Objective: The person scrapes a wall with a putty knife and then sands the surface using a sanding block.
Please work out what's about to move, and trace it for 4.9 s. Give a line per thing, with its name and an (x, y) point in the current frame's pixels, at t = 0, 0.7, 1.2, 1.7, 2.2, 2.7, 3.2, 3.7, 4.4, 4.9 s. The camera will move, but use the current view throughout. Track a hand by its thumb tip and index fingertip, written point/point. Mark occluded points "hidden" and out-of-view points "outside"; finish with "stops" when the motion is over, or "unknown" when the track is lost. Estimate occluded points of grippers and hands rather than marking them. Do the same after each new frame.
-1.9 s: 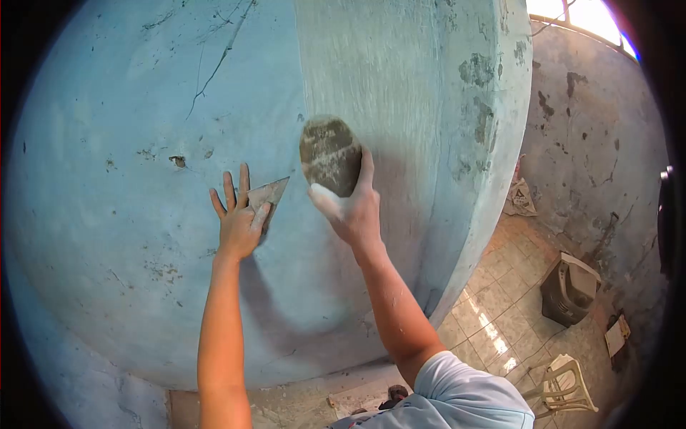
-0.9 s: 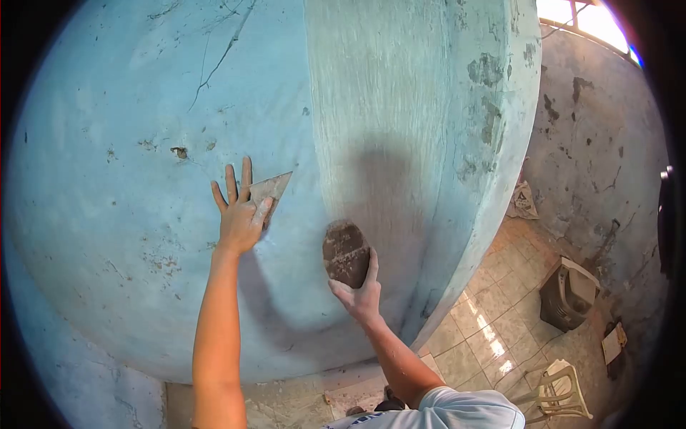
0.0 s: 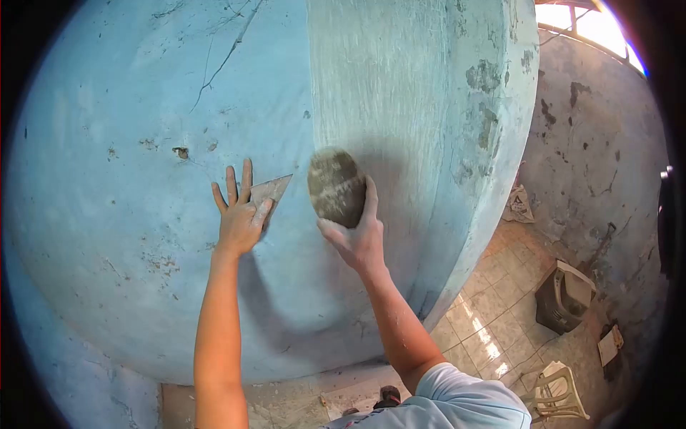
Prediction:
oval-bladed steel trowel: (337, 188) (327, 171) (318, 6) (334, 193) (348, 300) (332, 220) (348, 307) (346, 299) (342, 278) (339, 287)
right hand: (324, 222)/(371, 180) (314, 206)/(366, 162) outside (322, 226)/(369, 187) (337, 321)/(370, 297) (320, 252)/(365, 213) (338, 328)/(370, 302) (338, 319)/(371, 293) (339, 291)/(364, 271) (338, 299)/(360, 279)

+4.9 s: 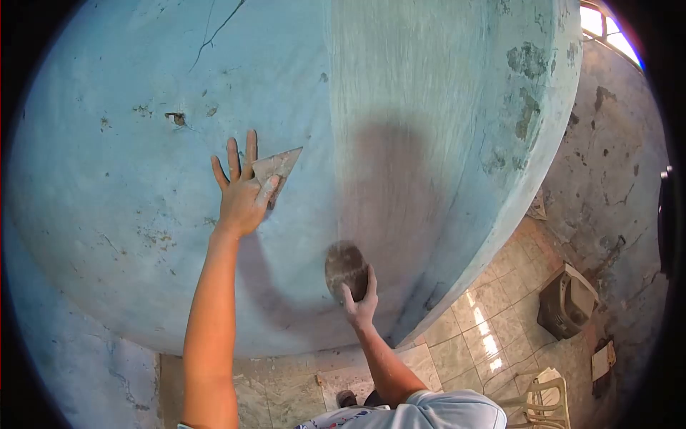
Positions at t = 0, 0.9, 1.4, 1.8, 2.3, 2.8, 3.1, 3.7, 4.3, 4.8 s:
oval-bladed steel trowel: (346, 271) (349, 249) (353, 251) (350, 247) (352, 259) (350, 265) (347, 211) (342, 240) (354, 227) (352, 246)
right hand: (344, 285)/(370, 265) (345, 262)/(373, 241) (351, 263)/(377, 242) (347, 259)/(374, 239) (348, 270)/(375, 250) (348, 276)/(373, 256) (345, 225)/(377, 201) (341, 256)/(370, 235) (350, 245)/(379, 225) (350, 257)/(376, 238)

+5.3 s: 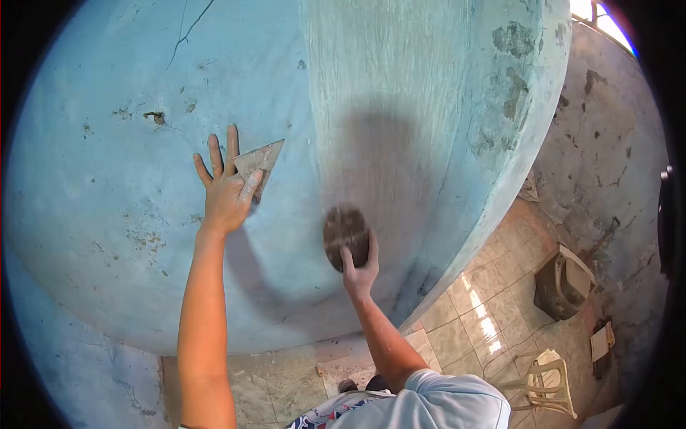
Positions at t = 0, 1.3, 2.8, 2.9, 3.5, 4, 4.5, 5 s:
oval-bladed steel trowel: (346, 238) (322, 172) (330, 213) (322, 170) (349, 291) (356, 324) (360, 302) (348, 255)
triangular metal putty knife: (259, 161) (260, 163) (260, 164) (260, 163) (260, 163) (260, 164) (268, 154) (280, 132)
left hand: (261, 172)/(259, 153) (261, 172)/(258, 159) (261, 175)/(258, 157) (261, 175)/(259, 157) (263, 177)/(257, 155) (262, 176)/(258, 156) (264, 164)/(269, 151) (282, 138)/(283, 115)
right hand: (344, 248)/(370, 229) (322, 187)/(355, 160) (329, 225)/(358, 199) (324, 185)/(357, 156) (348, 300)/(368, 285) (350, 332)/(375, 314) (371, 315)/(369, 301) (368, 268)/(362, 261)

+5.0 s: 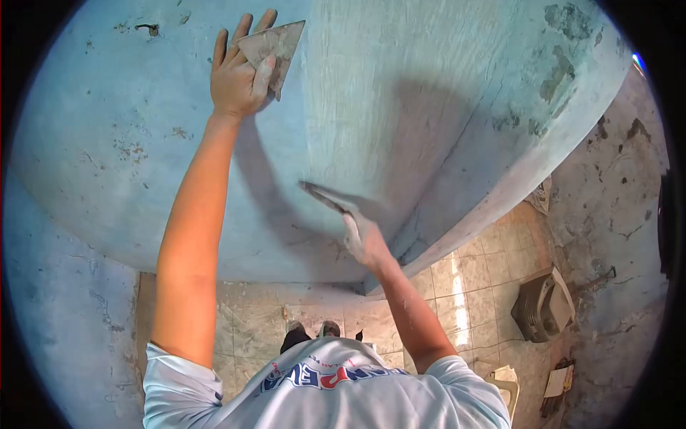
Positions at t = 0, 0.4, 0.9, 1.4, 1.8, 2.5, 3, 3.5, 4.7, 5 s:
oval-bladed steel trowel: (327, 198) (332, 179) (341, 183) (336, 205) (336, 227) (335, 203) (330, 199) (333, 186) (329, 201) (333, 215)
left hand: (271, 54)/(281, 32) (273, 56)/(279, 35) (272, 58)/(278, 40) (271, 58)/(275, 41) (269, 58)/(275, 40) (271, 59)/(278, 41) (273, 63)/(277, 38) (280, 65)/(263, 22) (285, 80)/(268, 29) unknown
right hand: (345, 218)/(342, 209) (354, 206)/(351, 194) (361, 208)/(359, 197) (353, 232)/(354, 217) (348, 246)/(350, 231) (351, 231)/(350, 209) (349, 230)/(346, 203) (355, 217)/(353, 195) (355, 227)/(349, 208) (357, 238)/(350, 221)

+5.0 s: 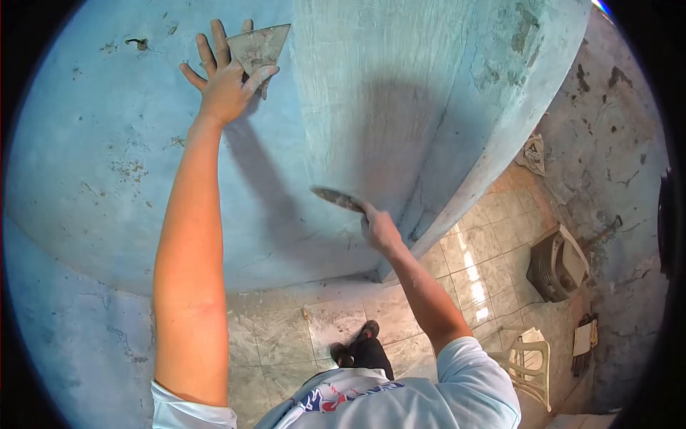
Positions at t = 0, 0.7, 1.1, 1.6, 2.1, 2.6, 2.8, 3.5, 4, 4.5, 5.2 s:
oval-bladed steel trowel: (340, 199) (336, 167) (341, 217) (337, 221) (340, 228) (344, 234) (344, 206) (344, 219) (342, 208) (353, 185) (364, 259)
right hand: (366, 217)/(357, 202) (365, 194)/(358, 176) (367, 234)/(361, 221) (363, 238)/(355, 223) (363, 240)/(356, 229) (368, 243)/(361, 233) (370, 223)/(362, 211) (370, 230)/(361, 217) (369, 223)/(360, 209) (379, 203)/(371, 185) (368, 276)/(378, 263)

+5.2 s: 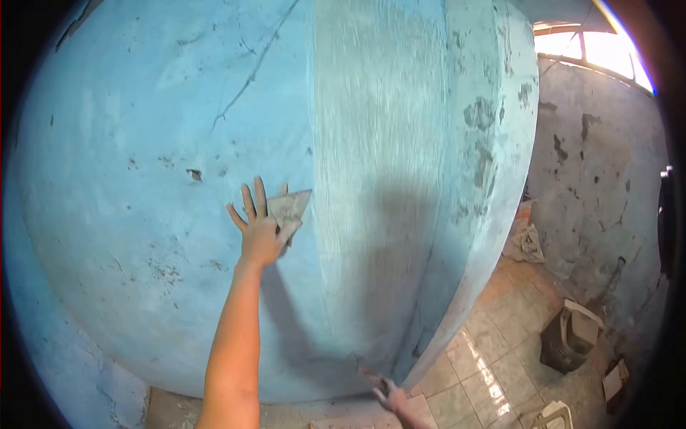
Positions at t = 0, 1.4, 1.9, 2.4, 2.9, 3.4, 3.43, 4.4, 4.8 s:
oval-bladed steel trowel: (371, 375) (324, 152) (311, 112) (312, 68) (316, 100) (326, 165) (325, 160) (313, 37) (322, 89)
triangular metal putty knife: (288, 208) (258, 182) (258, 181) (261, 181) (266, 193) (262, 204) stops
left hand: (298, 223)/(282, 191) (261, 190)/(260, 170) (260, 190)/(260, 171) (260, 191)/(261, 171) (265, 205)/(271, 181) (260, 217)/(263, 193) (260, 217)/(264, 194) stops
right hand: (375, 389)/(384, 378) (318, 195)/(369, 160) (308, 148)/(359, 122) (301, 86)/(363, 73) (309, 128)/(366, 105) (319, 196)/(370, 164) (318, 186)/(370, 155) (305, 52)/(363, 29) (312, 115)/(370, 95)

